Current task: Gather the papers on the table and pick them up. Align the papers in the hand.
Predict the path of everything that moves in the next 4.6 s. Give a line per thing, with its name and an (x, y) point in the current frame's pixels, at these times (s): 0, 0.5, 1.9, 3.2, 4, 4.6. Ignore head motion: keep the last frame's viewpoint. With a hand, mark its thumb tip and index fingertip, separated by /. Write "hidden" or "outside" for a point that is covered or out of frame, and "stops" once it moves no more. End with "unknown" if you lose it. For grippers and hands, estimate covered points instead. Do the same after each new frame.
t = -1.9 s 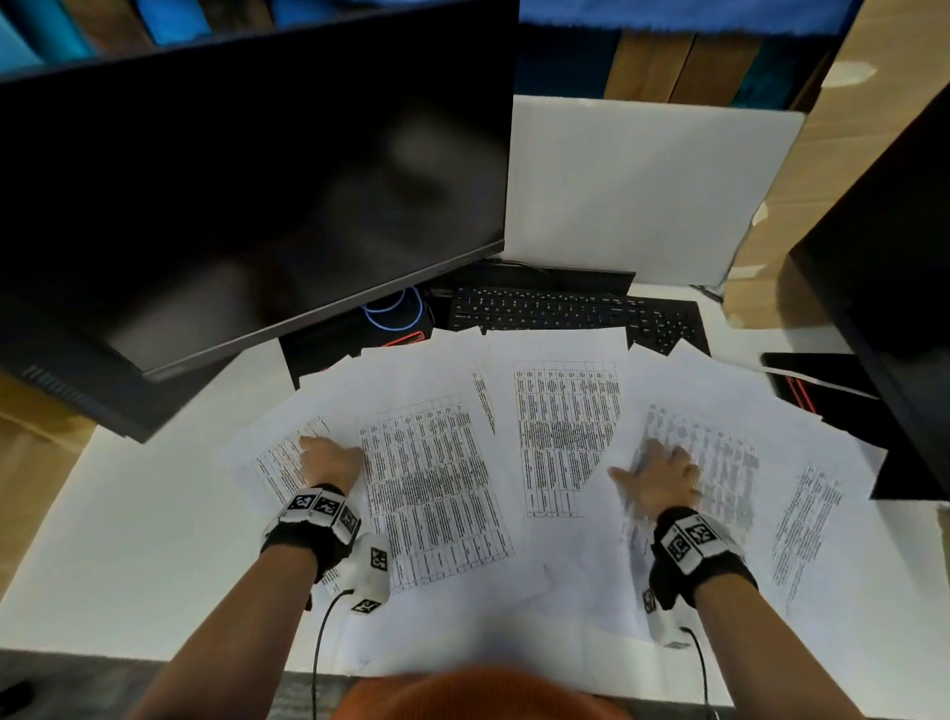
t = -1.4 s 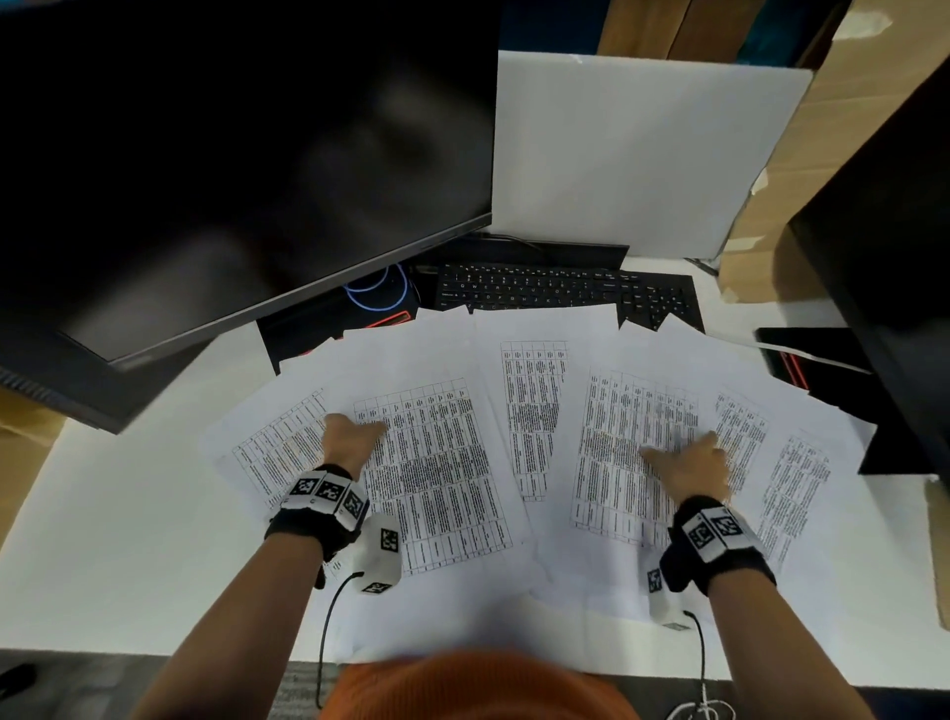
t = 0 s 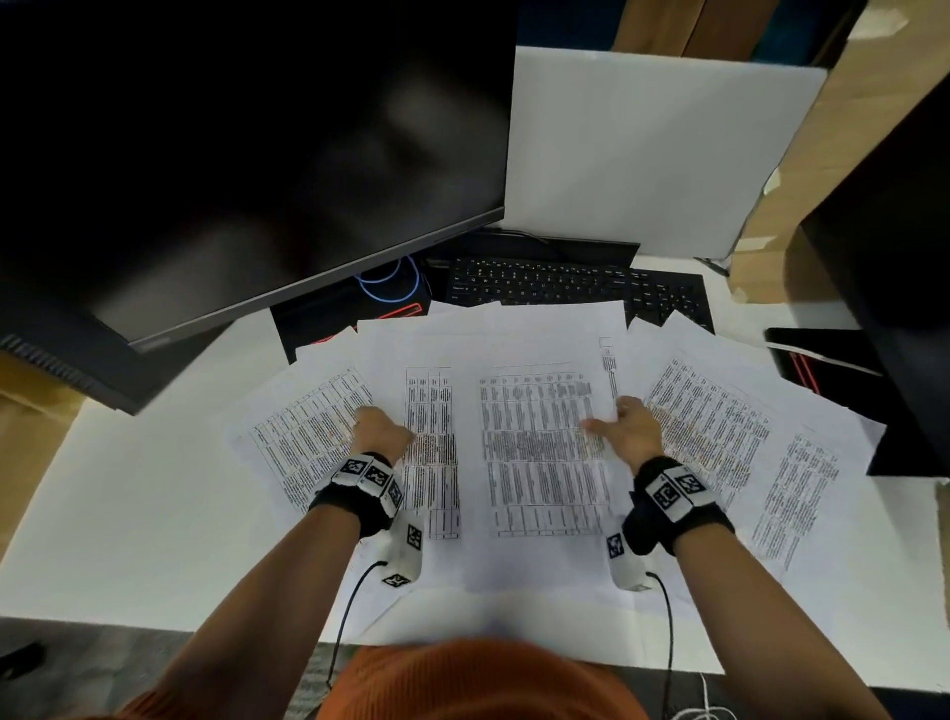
stack of printed papers: (505, 445) (496, 450) (476, 362) (492, 333) (483, 328) (495, 328)
left hand: (413, 439)/(368, 422) (443, 424)/(412, 432) (420, 364)/(421, 345) (432, 303)/(426, 268) (423, 313)/(431, 290) (445, 323)/(438, 288)
right hand: (579, 421)/(613, 402) (521, 448)/(575, 406) (528, 357)/(535, 357) (555, 309)/(559, 279) (536, 327)/(543, 305) (548, 323)/(585, 304)

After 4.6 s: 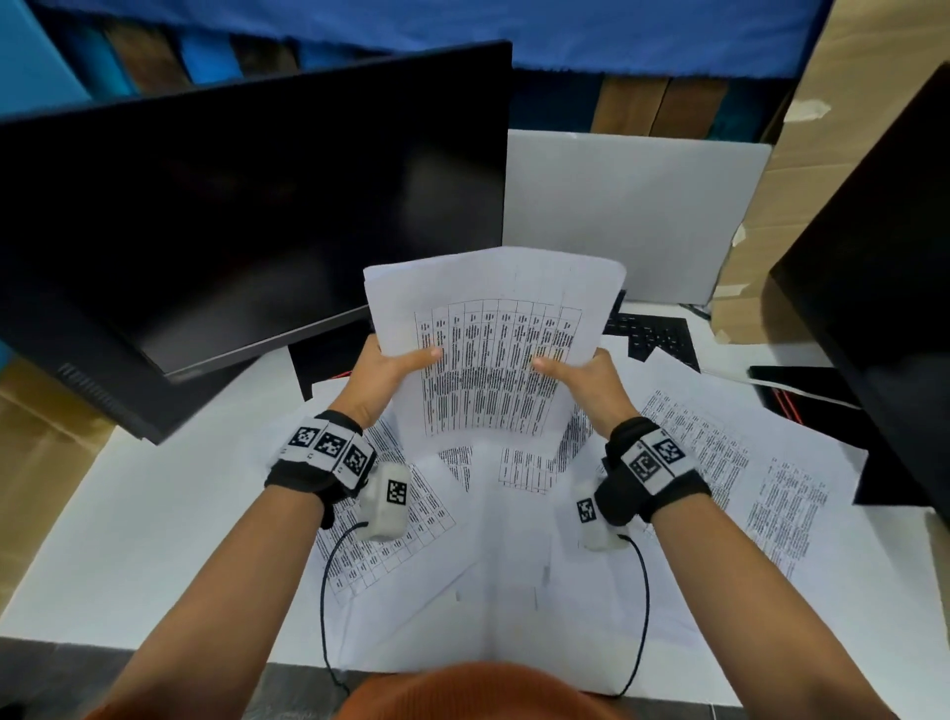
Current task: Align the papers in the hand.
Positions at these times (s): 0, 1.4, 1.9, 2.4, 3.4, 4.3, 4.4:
stack of printed papers: (490, 356) (510, 339) (514, 341) (510, 342) (479, 338) (585, 286) (590, 284)
bunch of printed sheets: (705, 453) (672, 474) (672, 474) (643, 457) (747, 247) hidden hidden
left hand: (446, 351)/(440, 320) (468, 363)/(465, 347) (470, 365)/(471, 347) (466, 365)/(465, 348) (473, 338)/(466, 329) (466, 285)/(476, 266) (478, 289)/(480, 270)
right hand: (536, 351)/(571, 337) (714, 505)/(821, 539) (711, 498)/(805, 506) (665, 483)/(712, 487) (759, 314)/(776, 290) (622, 339)/(640, 314) (626, 337)/(644, 312)

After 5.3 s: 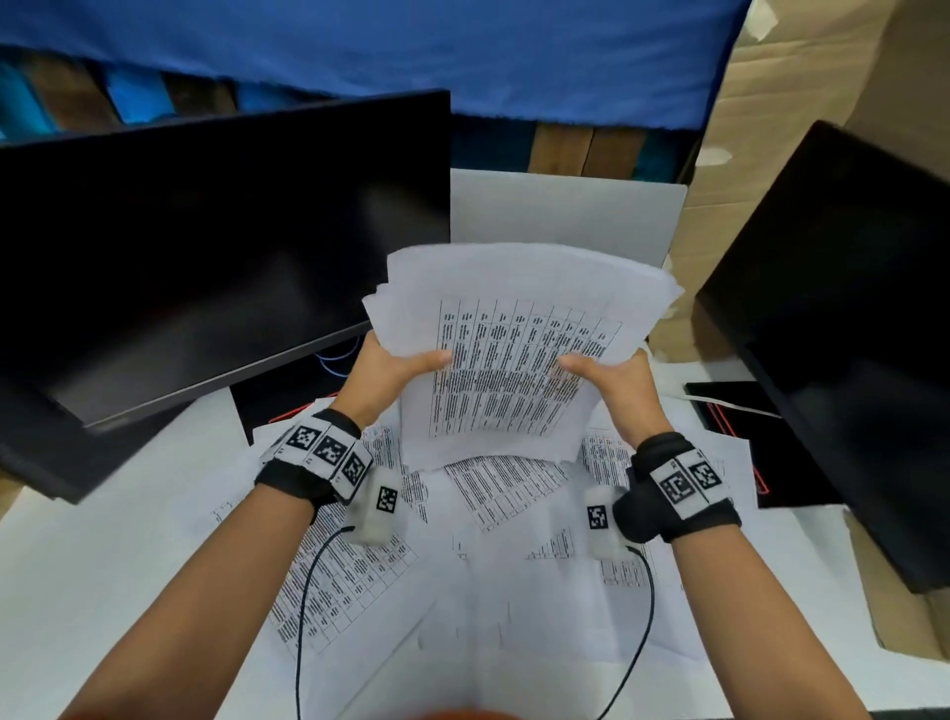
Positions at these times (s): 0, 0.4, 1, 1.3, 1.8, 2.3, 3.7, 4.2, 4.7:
stack of printed papers: (508, 356) (499, 376) (492, 374) (491, 381) (528, 329) (545, 339) (567, 356) (479, 346) (470, 365)
bunch of printed sheets: (334, 564) (334, 564) (334, 564) (334, 564) (320, 539) (366, 534) (280, 324) hidden hidden
left hand: (450, 355)/(441, 316) (452, 337)/(452, 305) (436, 356)/(436, 324) (429, 396)/(433, 379) (287, 557)/(196, 546) (330, 531)/(272, 539) (223, 362)/(200, 341) (357, 356)/(355, 345) (385, 375)/(382, 352)
right hand: (562, 358)/(587, 337) (553, 336)/(560, 315) (539, 360)/(542, 343) (523, 397)/(533, 387) (545, 374)/(577, 371) (564, 385)/(597, 379) (595, 381)/(616, 376) (554, 371)/(538, 353) (557, 357)/(550, 370)

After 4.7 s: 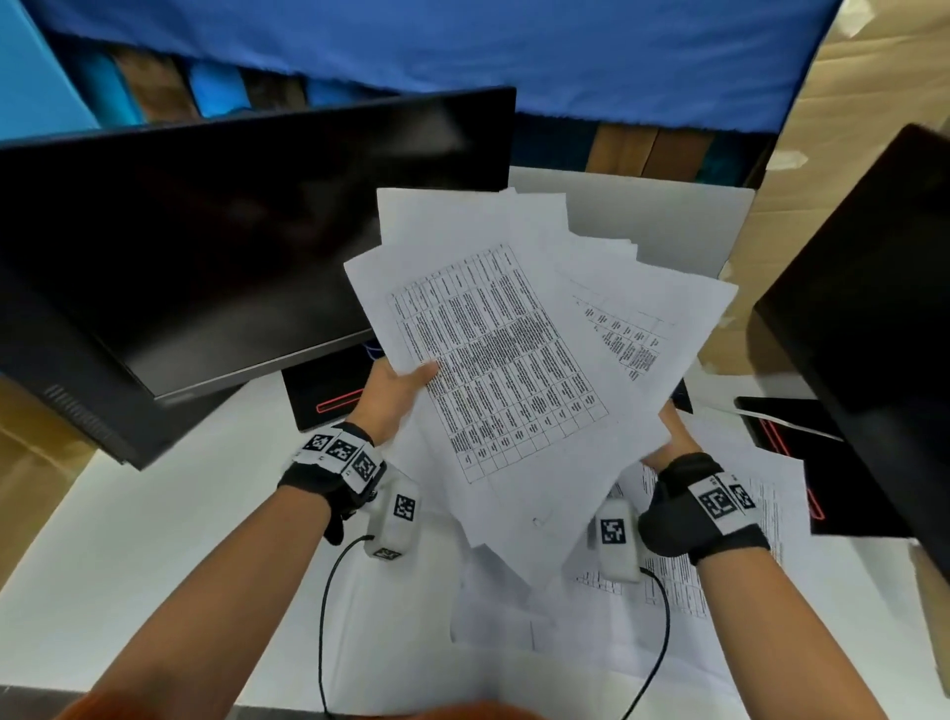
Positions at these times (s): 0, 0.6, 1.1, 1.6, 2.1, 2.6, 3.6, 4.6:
stack of printed papers: (520, 364) (529, 327) (533, 364) (530, 391) (530, 390) (522, 392) (519, 396) (504, 381)
left hand: (435, 368)/(432, 345) (460, 367)/(461, 341) (476, 370)/(472, 331) (484, 360)/(480, 322) (472, 341)/(472, 306) (473, 368)/(476, 339) (475, 395)/(478, 372) (459, 406)/(451, 376)
right hand: (611, 360)/(603, 374) (606, 362)/(615, 330) (593, 355)/(613, 331) (595, 354)/(602, 333) (596, 342)/(609, 318) (575, 378)/(581, 354) (563, 395)/(570, 384) (712, 469)/(747, 469)

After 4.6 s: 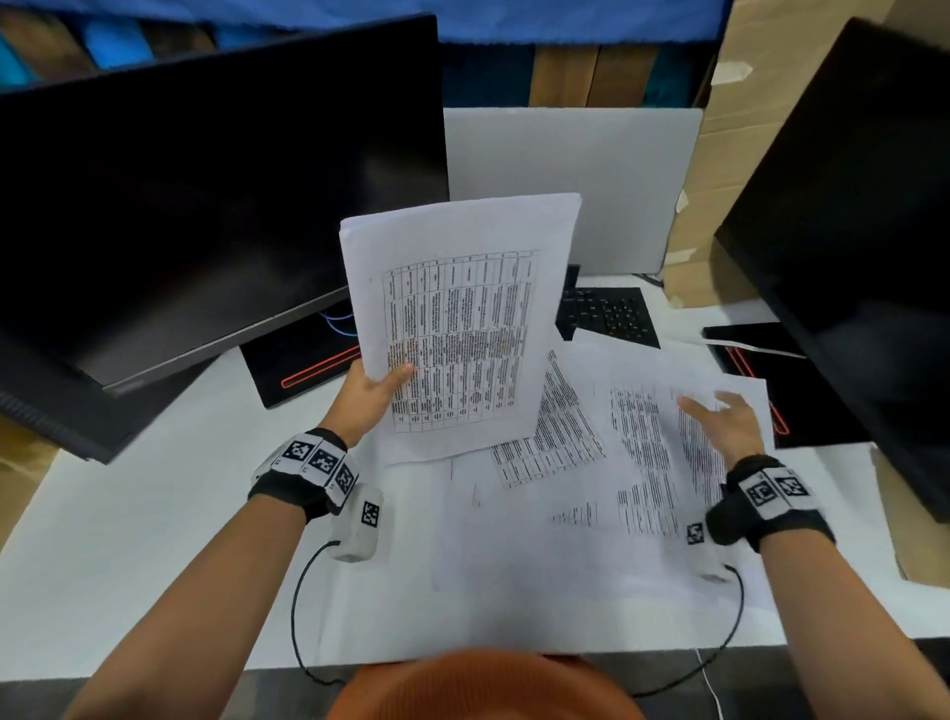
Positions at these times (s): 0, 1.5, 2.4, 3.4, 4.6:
stack of printed papers: (457, 330) (450, 340) (445, 345) (529, 294) (531, 316)
bunch of printed sheets: (668, 453) (640, 422) (812, 171) hidden hidden
left hand: (413, 359)/(404, 331) (414, 368)/(406, 340) (414, 362)/(408, 341) (463, 334)/(457, 305) (455, 244)/(464, 238)
right hand: (674, 395)/(710, 392) (669, 418)/(679, 422) (908, 199)/(920, 183) (583, 333)/(593, 311) (661, 204)/(597, 246)

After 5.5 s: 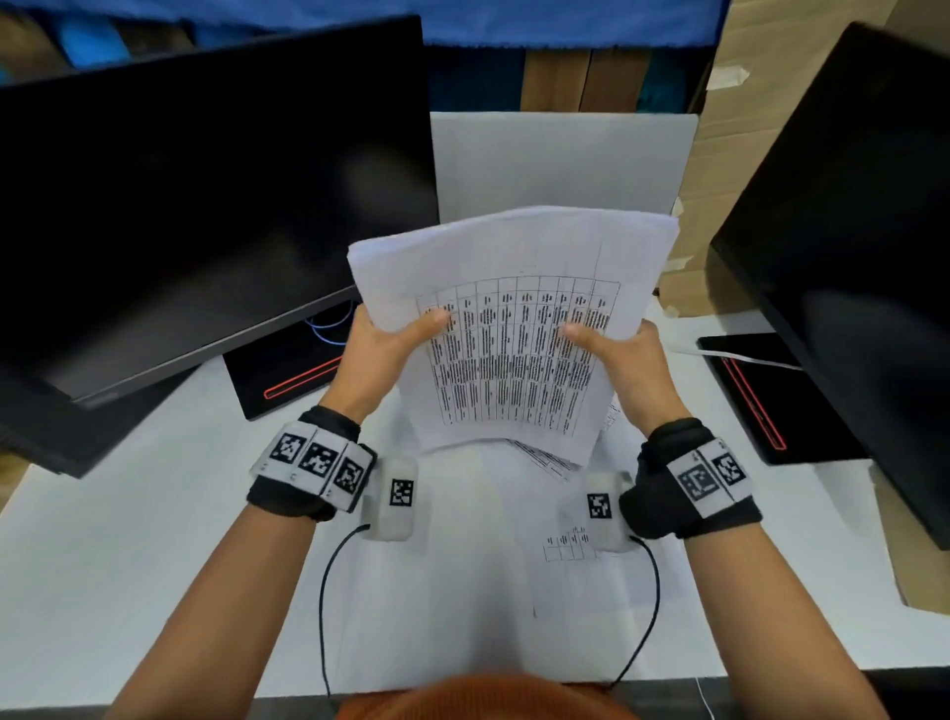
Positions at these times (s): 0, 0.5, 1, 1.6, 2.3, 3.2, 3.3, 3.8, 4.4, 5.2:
stack of printed papers: (508, 338) (475, 347) (426, 364) (412, 364) (426, 374) (413, 384) (425, 382) (487, 327) (491, 344) (488, 366)
bunch of printed sheets: (557, 468) (557, 468) (571, 404) (542, 410) (562, 420) (713, 264) (705, 248) hidden hidden hidden
left hand: (445, 318)/(439, 279) (419, 371)/(419, 343) (380, 377)/(379, 360) (367, 383)/(362, 361) (382, 390)/(378, 371) (375, 387)/(373, 371) (386, 384)/(385, 365) (407, 338)/(430, 342) (431, 375)/(424, 339) (434, 357)/(427, 312)
right hand: (559, 332)/(576, 310) (538, 377)/(539, 357) (617, 400)/(646, 388) (573, 401)/(587, 404) (572, 432)/(591, 426) (768, 347)/(777, 335) (755, 336)/(766, 324) (566, 381)/(567, 364) (547, 389)/(559, 359) (540, 345)/(555, 312)

